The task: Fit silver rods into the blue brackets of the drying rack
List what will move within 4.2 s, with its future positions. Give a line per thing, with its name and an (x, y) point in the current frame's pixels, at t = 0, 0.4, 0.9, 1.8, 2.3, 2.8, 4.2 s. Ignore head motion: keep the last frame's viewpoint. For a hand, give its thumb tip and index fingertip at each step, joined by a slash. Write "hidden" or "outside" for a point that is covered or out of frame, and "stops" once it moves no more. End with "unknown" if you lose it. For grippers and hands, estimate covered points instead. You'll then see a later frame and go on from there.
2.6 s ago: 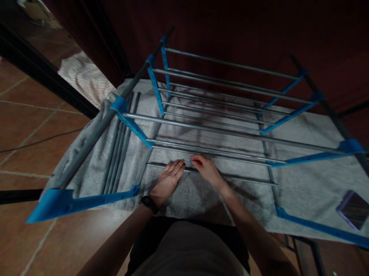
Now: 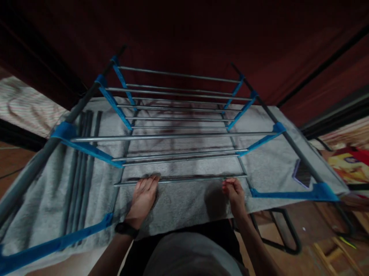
silver metal rod: (183, 180) (182, 179) (190, 179) (189, 178) (189, 177) (189, 174) (185, 174)
left hand: (152, 188)/(161, 178) (148, 189)/(158, 179) (150, 191)/(156, 183) (152, 187)/(159, 177) (137, 186)/(140, 179) (127, 183)/(118, 181) (173, 175)/(174, 178)
right hand: (226, 181)/(227, 182) (231, 178)/(231, 178) (237, 172)/(237, 173) (235, 172)/(235, 174) (235, 172)/(236, 175) (235, 167)/(233, 169) (224, 168)/(223, 165)

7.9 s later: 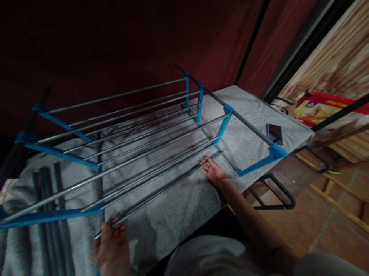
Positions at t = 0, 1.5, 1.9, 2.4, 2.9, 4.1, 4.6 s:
silver metal rod: (173, 184) (171, 185) (172, 184) (171, 186) (172, 185) (180, 181) (176, 186)

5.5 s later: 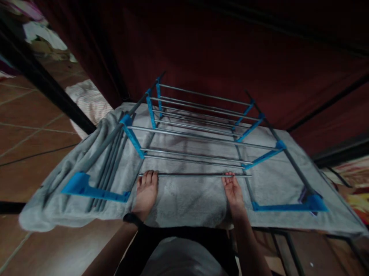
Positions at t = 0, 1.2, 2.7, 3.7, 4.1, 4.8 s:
left hand: (153, 184)/(158, 172) (151, 181)/(156, 172) (155, 178)/(156, 172) (158, 178)/(157, 176) stops

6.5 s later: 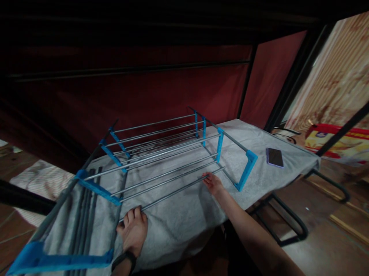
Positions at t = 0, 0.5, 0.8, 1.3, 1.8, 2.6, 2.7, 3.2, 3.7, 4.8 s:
silver metal rod: (179, 190) (180, 183) (178, 181) (184, 183) (177, 195) (174, 194) (173, 193) (169, 190) (174, 189) (177, 186)
left hand: (141, 214)/(139, 209) (139, 205)/(139, 203) (136, 197)/(134, 194) (148, 199)/(153, 195) (179, 199)/(181, 196) (175, 197)/(180, 192) (175, 196)/(179, 191) (172, 191)/(173, 190) (175, 190)/(175, 188) (175, 189)/(175, 187)
right hand: (207, 172)/(209, 175) (212, 166)/(214, 166) (222, 166)/(222, 165) (224, 166)/(225, 167) (216, 172)/(216, 171) (213, 170)/(212, 169) (212, 170)/(211, 169) (212, 164)/(214, 166) (211, 162)/(213, 165) (207, 166)/(210, 170)

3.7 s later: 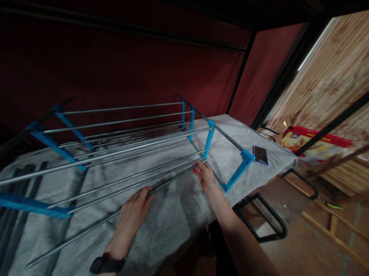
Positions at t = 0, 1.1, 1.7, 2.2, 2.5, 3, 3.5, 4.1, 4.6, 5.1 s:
silver metal rod: (149, 194) (153, 189) (153, 190) (153, 190) (154, 191) (154, 187) (156, 186) (155, 186) (157, 186) (166, 181)
left hand: (151, 195)/(152, 192) (151, 193)/(152, 191) (153, 194)/(154, 191) (151, 193)/(153, 191) (153, 193)/(155, 190) (149, 192)/(151, 189) (150, 192)/(152, 190) (149, 191)/(151, 190) (150, 192)/(152, 191) (141, 194)/(144, 192)
right hand: (197, 160)/(199, 163) (193, 165)/(196, 169) (192, 166)/(194, 168) (194, 163)/(198, 167) (192, 165)/(196, 167) (195, 161)/(198, 166) (194, 161)/(196, 164) (195, 159)/(197, 164) (197, 158)/(199, 162) (207, 156)/(209, 161)

